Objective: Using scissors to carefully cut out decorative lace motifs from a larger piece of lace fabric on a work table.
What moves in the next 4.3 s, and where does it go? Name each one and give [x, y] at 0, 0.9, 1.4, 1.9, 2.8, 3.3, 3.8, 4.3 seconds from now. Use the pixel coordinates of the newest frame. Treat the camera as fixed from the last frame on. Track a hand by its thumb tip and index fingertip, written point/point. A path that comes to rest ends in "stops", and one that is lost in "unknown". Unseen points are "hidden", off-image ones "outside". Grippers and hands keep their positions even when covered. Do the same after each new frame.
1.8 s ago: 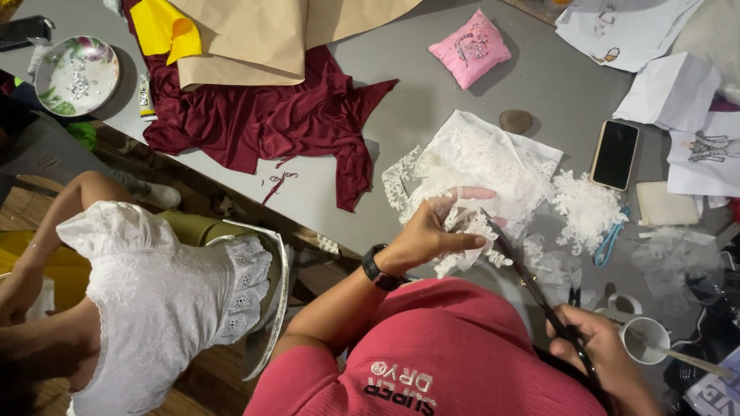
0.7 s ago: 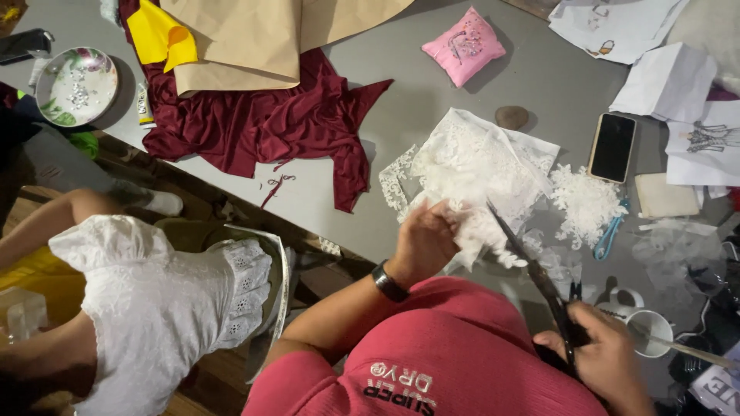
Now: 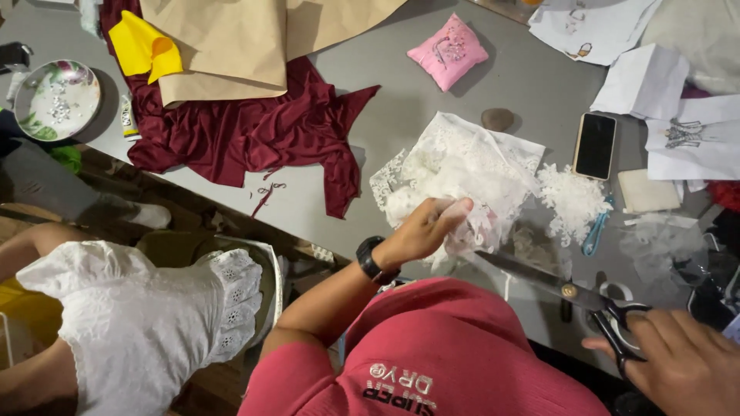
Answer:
large black scissors: [572, 294] [564, 285] [553, 282] [548, 279] [538, 278] [548, 289] [535, 278] [510, 274]
white lace fabric piece: [460, 220] [456, 213] [450, 209] [444, 204] [455, 212] [461, 212] [452, 211] [441, 206]
left hand: [466, 204]/[442, 231] [472, 220]/[452, 224] [482, 233]/[472, 217] [480, 233]/[470, 213] [482, 231]/[468, 199] [482, 229]/[480, 208] [426, 176]/[451, 186] [468, 215]/[465, 191]
right hand: [586, 342]/[640, 342] [564, 334]/[613, 332] [549, 334]/[591, 320] [544, 332]/[590, 318] [530, 332]/[569, 327] [559, 338]/[569, 332] [553, 326]/[548, 327] [524, 312]/[517, 323]

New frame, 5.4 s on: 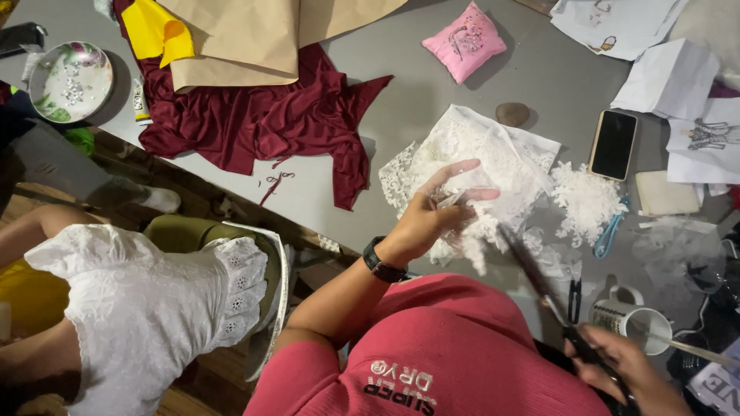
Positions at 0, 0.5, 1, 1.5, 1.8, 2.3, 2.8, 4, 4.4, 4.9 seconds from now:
large black scissors: [555, 307] [539, 304] [530, 297] [519, 283] [520, 284] [525, 286] [539, 294] [559, 299] [561, 304] [564, 308]
left hand: [471, 208]/[477, 164] [460, 201]/[475, 175] [460, 198]/[473, 172] [460, 196]/[466, 165] [456, 193]/[463, 162] [455, 194]/[461, 159] [458, 193]/[476, 154] [476, 212]/[512, 171] [476, 214]/[511, 171] [477, 223]/[514, 175]
right hand: [577, 368]/[563, 354] [564, 352]/[548, 348] [551, 342]/[534, 339] [536, 321]/[521, 326] [537, 322]/[528, 330] [543, 325]/[539, 337] [564, 340]/[562, 345] [596, 333]/[587, 342] [581, 353]/[591, 349] [581, 355]/[605, 354]

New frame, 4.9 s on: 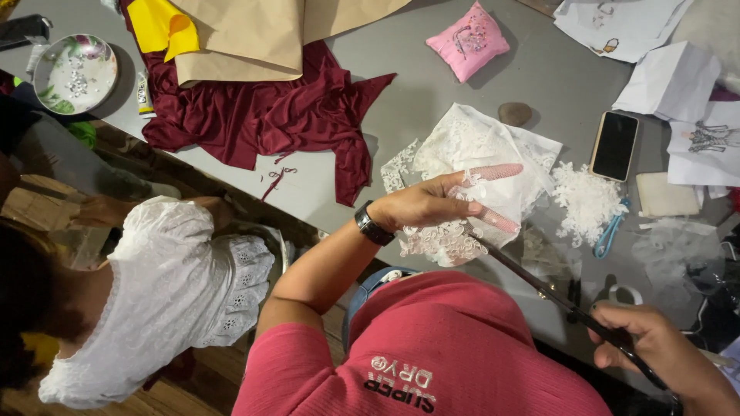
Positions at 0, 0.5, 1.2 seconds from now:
large black scissors: [564, 304] [530, 291] [527, 291]
white lace fabric piece: [460, 220] [464, 208] [466, 204]
left hand: [480, 214]/[517, 168] [477, 198]/[465, 144] [473, 200]/[438, 146]
right hand: [581, 351]/[605, 350] [546, 338]/[541, 338] [538, 335]/[533, 335]

